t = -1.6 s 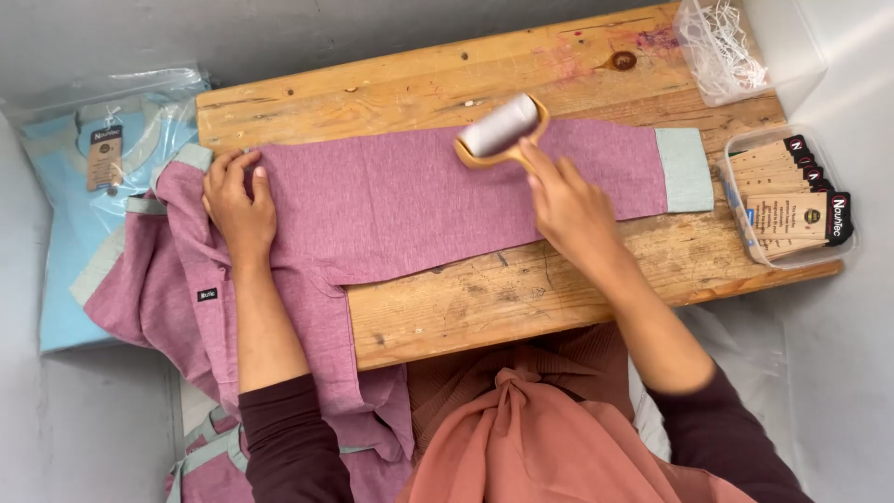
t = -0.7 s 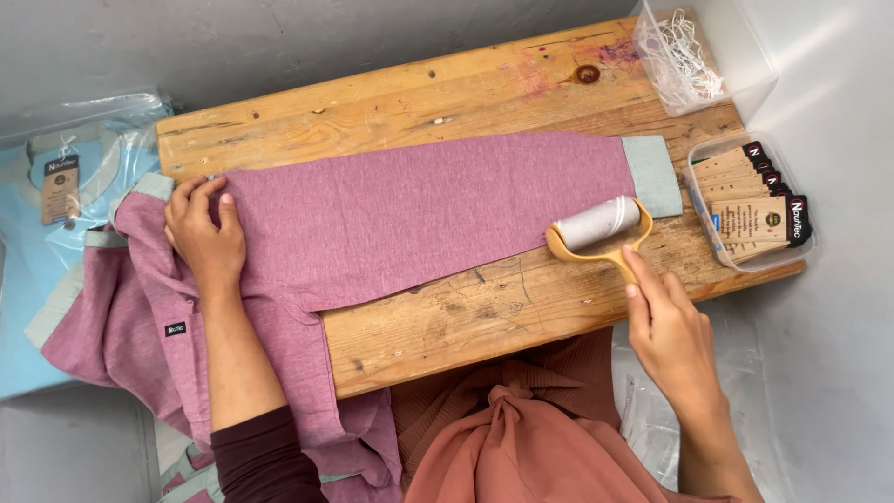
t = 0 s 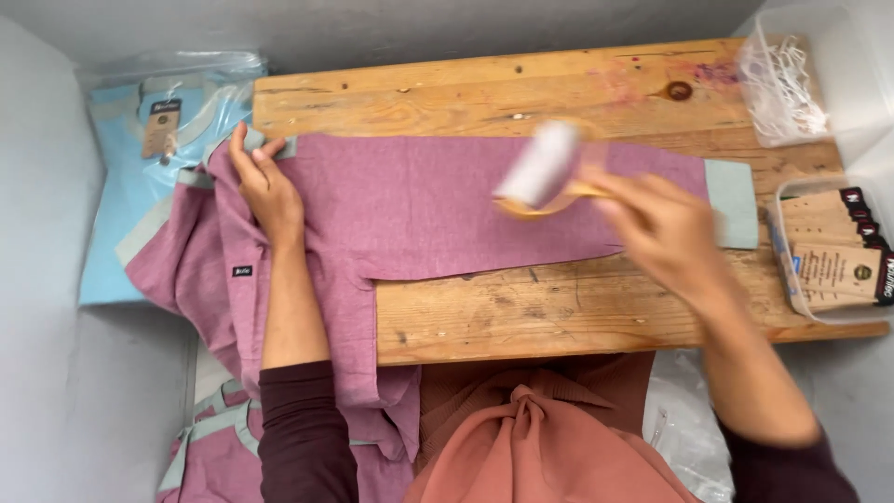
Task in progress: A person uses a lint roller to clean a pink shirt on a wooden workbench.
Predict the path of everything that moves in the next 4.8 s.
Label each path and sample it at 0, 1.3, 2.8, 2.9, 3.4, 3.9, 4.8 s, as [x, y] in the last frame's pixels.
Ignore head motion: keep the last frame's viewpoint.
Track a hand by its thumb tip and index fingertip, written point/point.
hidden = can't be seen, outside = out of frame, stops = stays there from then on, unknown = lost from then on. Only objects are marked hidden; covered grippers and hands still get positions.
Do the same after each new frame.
lint roller with yellow handle: [548, 179] [553, 220] [443, 214] [513, 217] [362, 159] [648, 216] [694, 202]
left hand: [254, 152]/[241, 125] [255, 147]/[236, 122] [268, 147]/[267, 123] [269, 147]/[267, 124] [270, 147]/[268, 125] [278, 149]/[275, 129] [282, 152]/[276, 130]
right hand: [604, 206]/[591, 169] [611, 220]/[589, 214] [482, 220]/[463, 211] [566, 224]/[545, 214] [393, 164]/[373, 154] [700, 230]/[676, 209] [717, 246]/[712, 212]

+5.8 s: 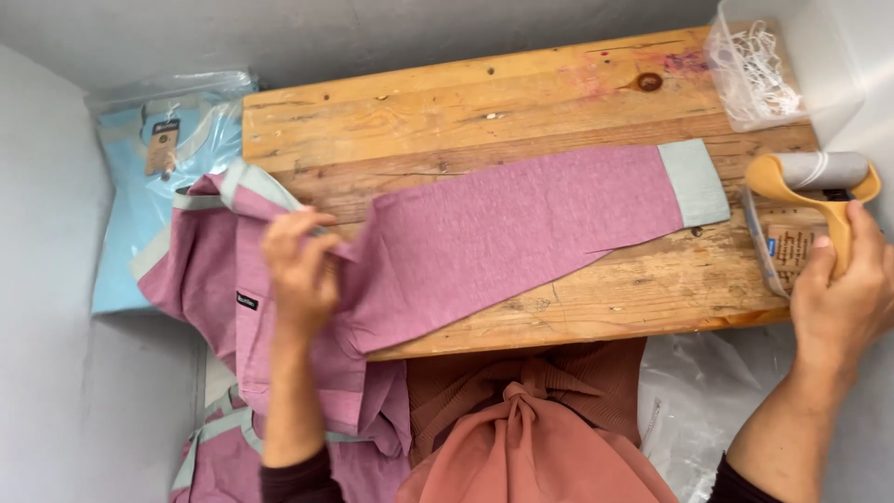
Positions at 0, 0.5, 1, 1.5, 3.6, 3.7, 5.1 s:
pink shirt with grey trim: [356, 286] [425, 338] [450, 380] [401, 380] [616, 254] [621, 243] [606, 261]
lint roller with yellow handle: [821, 190] [807, 219] [807, 219] [807, 219] [807, 219] [807, 219] [751, 106]
left hand: [329, 250]/[342, 246] [494, 365]/[518, 350] [309, 349]/[326, 341] [547, 338]/[543, 318] [275, 208]/[293, 206] [318, 197]/[311, 170] [216, 213]/[211, 214]
right hand: [826, 245]/[855, 203] [533, 338]/[520, 312] [636, 450]/[641, 457] [553, 341]/[548, 306] unknown

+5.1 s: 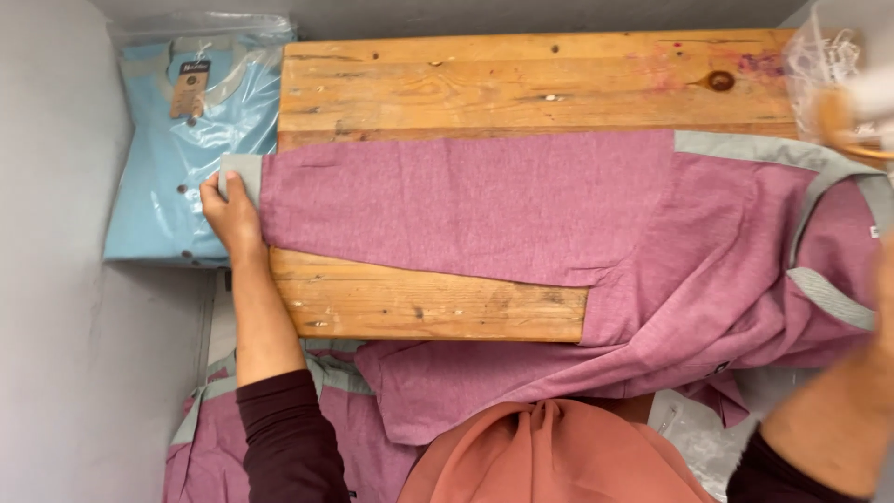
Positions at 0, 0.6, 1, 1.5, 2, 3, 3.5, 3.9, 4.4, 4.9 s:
pink shirt with grey trim: [629, 265] [629, 254] [640, 249] [629, 274] [639, 250] [613, 265] [617, 267] [619, 271] [616, 268] [631, 296]
lint roller with yellow handle: [859, 129] [424, 203] [438, 195] [593, 227] [370, 167] [432, 171] [489, 162] [662, 188] [557, 157] [468, 226]
left hand: [232, 172]/[227, 173] [230, 173]/[220, 180] [238, 167]/[222, 179] [240, 169]/[224, 184] [251, 170]/[234, 190] [227, 173]/[216, 183] [235, 172]/[221, 182] [231, 173]/[217, 185] [233, 176]/[219, 187] [228, 192]/[221, 179]
right hand: [780, 185]/[812, 151] [466, 212]/[467, 200] [483, 207]/[485, 199] [633, 236]/[630, 224] [404, 174]/[408, 163] [474, 168]/[478, 176] [529, 176]/[520, 155] [697, 202]/[684, 181] [593, 173]/[583, 149] [506, 238]/[501, 224]

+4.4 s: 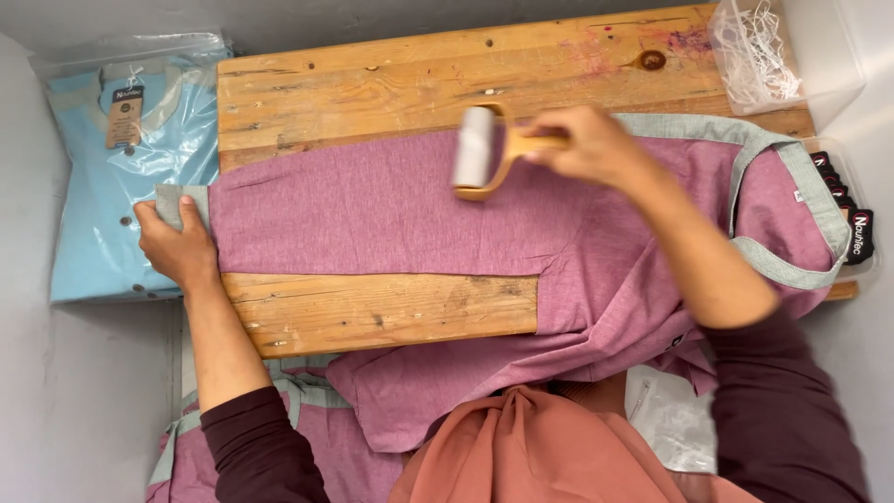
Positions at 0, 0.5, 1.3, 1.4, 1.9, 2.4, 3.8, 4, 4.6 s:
pink shirt with grey trim: [580, 251] [594, 278] [580, 235] [580, 241] [571, 260] [579, 237] [568, 246] [564, 248] [564, 255]
lint roller with yellow handle: [489, 148] [417, 226] [323, 216] [276, 218] [482, 220] [258, 196] [590, 155] [482, 136] [462, 193]
left hand: [180, 200]/[166, 212] [174, 217]/[166, 204] [173, 207]/[143, 195] [173, 207]/[145, 196] [164, 201]/[133, 190] [175, 207]/[145, 195] [168, 208]/[134, 193] stops
right hand: [537, 161]/[525, 138] [457, 234]/[452, 220] [360, 224]/[358, 213] [312, 226]/[312, 214] [518, 228]/[511, 216] [297, 211]/[293, 199] [631, 160]/[626, 136] [524, 150]/[514, 128] [507, 198]/[496, 179]

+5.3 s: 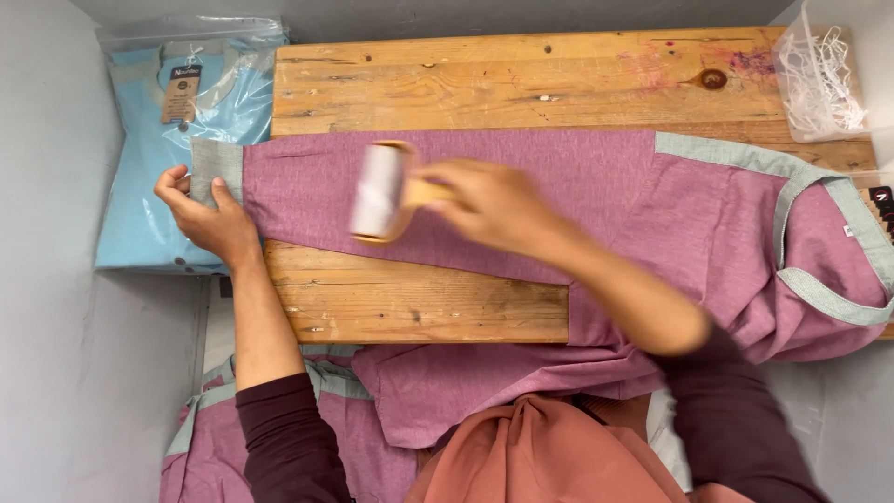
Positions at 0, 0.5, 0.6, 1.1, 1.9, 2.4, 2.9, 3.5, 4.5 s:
pink shirt with grey trim: [622, 245] [607, 273] [611, 276] [615, 255] [604, 264] [599, 268] [604, 278] [612, 286] [594, 267]
lint roller with yellow handle: [391, 191] [512, 221] [582, 230] [308, 160] [469, 139] [616, 170] [669, 220] [585, 256] [615, 178]
right hand: [433, 201]/[417, 181] [556, 234]/[546, 210] [631, 245]/[619, 218] [343, 175]/[335, 160] [519, 149]/[507, 126] [653, 188]/[646, 166] [705, 242]/[697, 215] [625, 272]/[613, 245] [656, 185]/[637, 162]

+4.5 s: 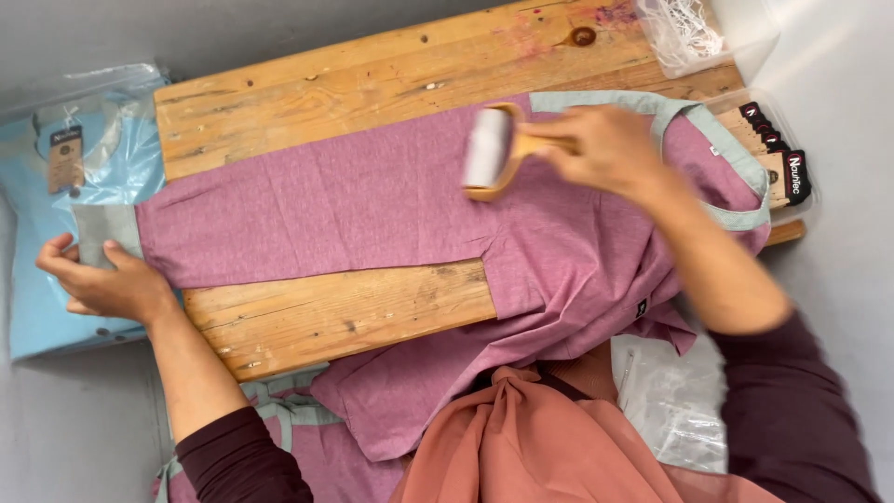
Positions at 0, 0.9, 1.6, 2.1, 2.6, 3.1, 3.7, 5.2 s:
pink shirt with grey trim: [524, 238] hidden [499, 274] [353, 438] [437, 204] [436, 212] [448, 232] [441, 248]
lint roller with yellow handle: [500, 148] [787, 126] [757, 138] [757, 138] [757, 138] [757, 138] [757, 138] hidden
right hand: [538, 146]/[517, 128] [785, 184]/[825, 140] [654, 281]/[719, 210] [501, 380]/[482, 379] unknown

